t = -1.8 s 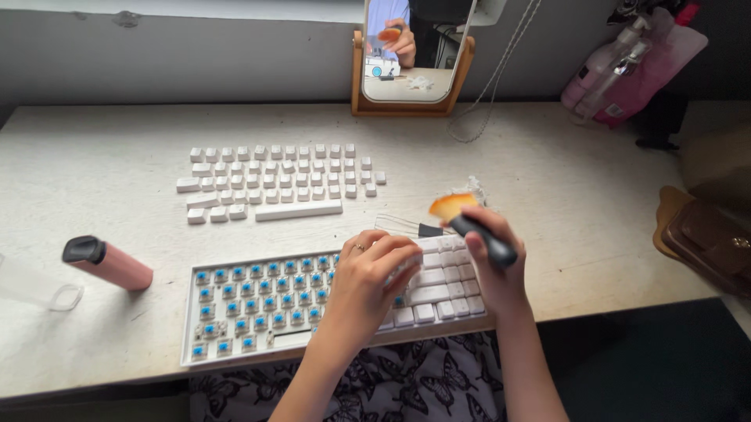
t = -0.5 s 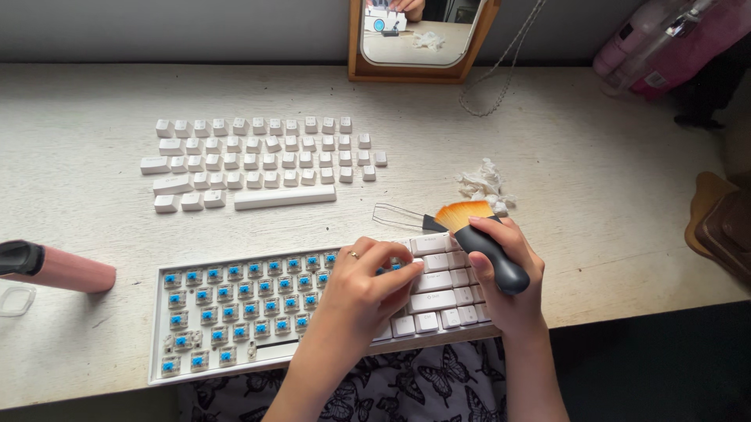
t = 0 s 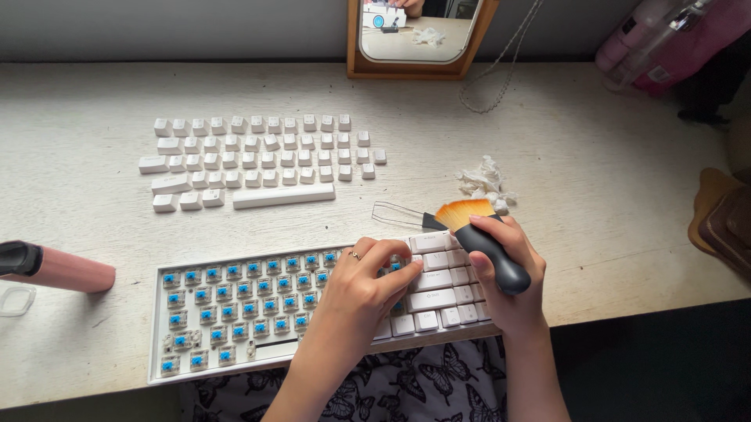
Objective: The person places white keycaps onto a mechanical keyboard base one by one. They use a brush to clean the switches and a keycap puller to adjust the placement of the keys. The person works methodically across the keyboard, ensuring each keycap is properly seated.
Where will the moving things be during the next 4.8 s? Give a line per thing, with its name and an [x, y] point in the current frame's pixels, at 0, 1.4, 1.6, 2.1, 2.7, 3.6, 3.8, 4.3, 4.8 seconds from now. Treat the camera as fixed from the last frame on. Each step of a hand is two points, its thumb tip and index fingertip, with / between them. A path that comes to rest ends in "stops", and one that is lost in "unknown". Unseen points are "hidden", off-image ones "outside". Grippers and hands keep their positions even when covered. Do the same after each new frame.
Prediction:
orange-bristled brush with black handle: [482, 241] [502, 230] [502, 230] [520, 262] [407, 384] [437, 396] [455, 352] [462, 343] [512, 222]
small white keycap: [363, 138] hidden hidden [366, 305] [368, 322] [373, 354] [373, 376] [385, 378] [400, 278]
left hand: [406, 290]/[419, 265] [362, 128]/[363, 136] [355, 128]/[361, 135] [352, 319]/[353, 282] [350, 363]/[357, 324] [377, 366]/[302, 323] [386, 366]/[282, 373] [398, 370]/[316, 359] [397, 287]/[395, 265]
right hand: [469, 251]/[477, 221] [493, 236]/[490, 209] [491, 234]/[489, 207] [502, 268]/[521, 238] [394, 392]/[418, 348] [422, 396]/[454, 355] [428, 372]/[457, 339] [444, 360]/[471, 326] [494, 233]/[507, 204]

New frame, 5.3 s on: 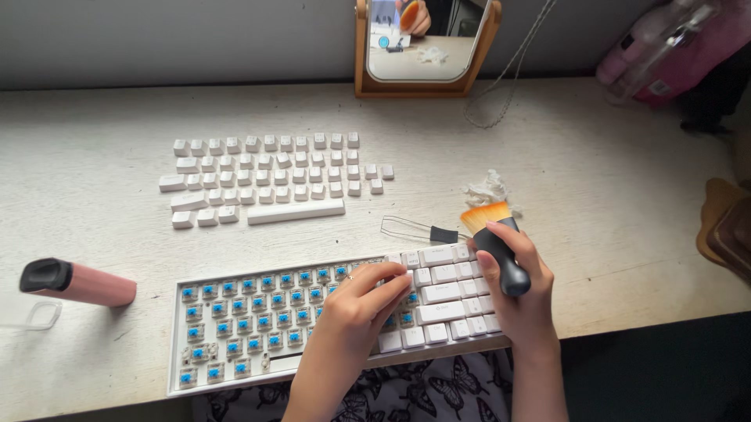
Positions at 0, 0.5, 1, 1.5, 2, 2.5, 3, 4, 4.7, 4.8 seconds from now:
orange-bristled brush with black handle: [496, 245] [498, 245] [497, 244] [500, 248] [501, 253] [505, 240] [419, 395] [427, 404] [526, 267] [510, 251]
small white keycap: [387, 171] [387, 171] [387, 171] [387, 171] [388, 174] [405, 188] [396, 240] [370, 383] [399, 338] [404, 306]
left hand: [407, 297]/[407, 278] [403, 298]/[407, 279] [393, 308]/[407, 274] [383, 295]/[390, 271] [386, 184]/[381, 177] [419, 197]/[419, 190] [393, 373]/[399, 343] [381, 408]/[335, 400] [398, 356]/[387, 331] [403, 336]/[403, 316]
right hand: [480, 252]/[491, 227] [481, 251]/[494, 225] [480, 250]/[493, 224] [486, 251]/[496, 228] [494, 259]/[498, 231] [485, 251]/[502, 223] [414, 405]/[426, 374] [421, 415]/[425, 390] [522, 265]/[524, 243] [509, 253]/[510, 229]

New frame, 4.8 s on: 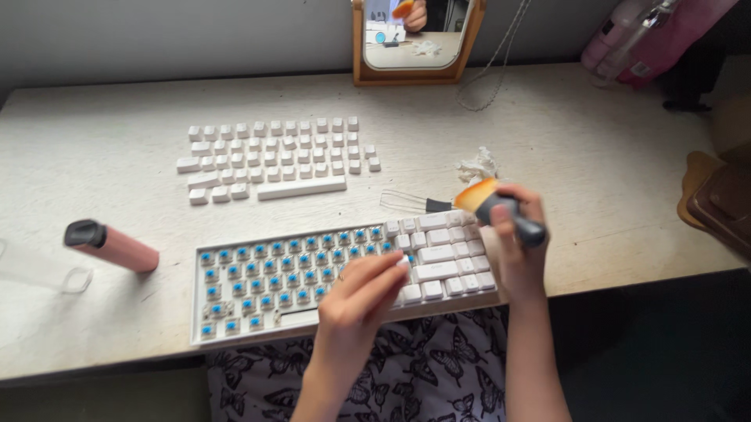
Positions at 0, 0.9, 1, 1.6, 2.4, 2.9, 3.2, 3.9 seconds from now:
orange-bristled brush with black handle: [499, 211] [482, 225] stops
small white keycap: [404, 260] [412, 248] [412, 247] [408, 249] stops
left hand: [402, 282]/[401, 263] [409, 264]/[407, 242] [409, 263]/[407, 242] [418, 262]/[402, 241] [409, 278]/[414, 244] [411, 267]/[405, 248] [404, 275]/[411, 248] [408, 264]/[400, 247]
right hand: [497, 211]/[499, 192] [475, 227]/[480, 206] stops

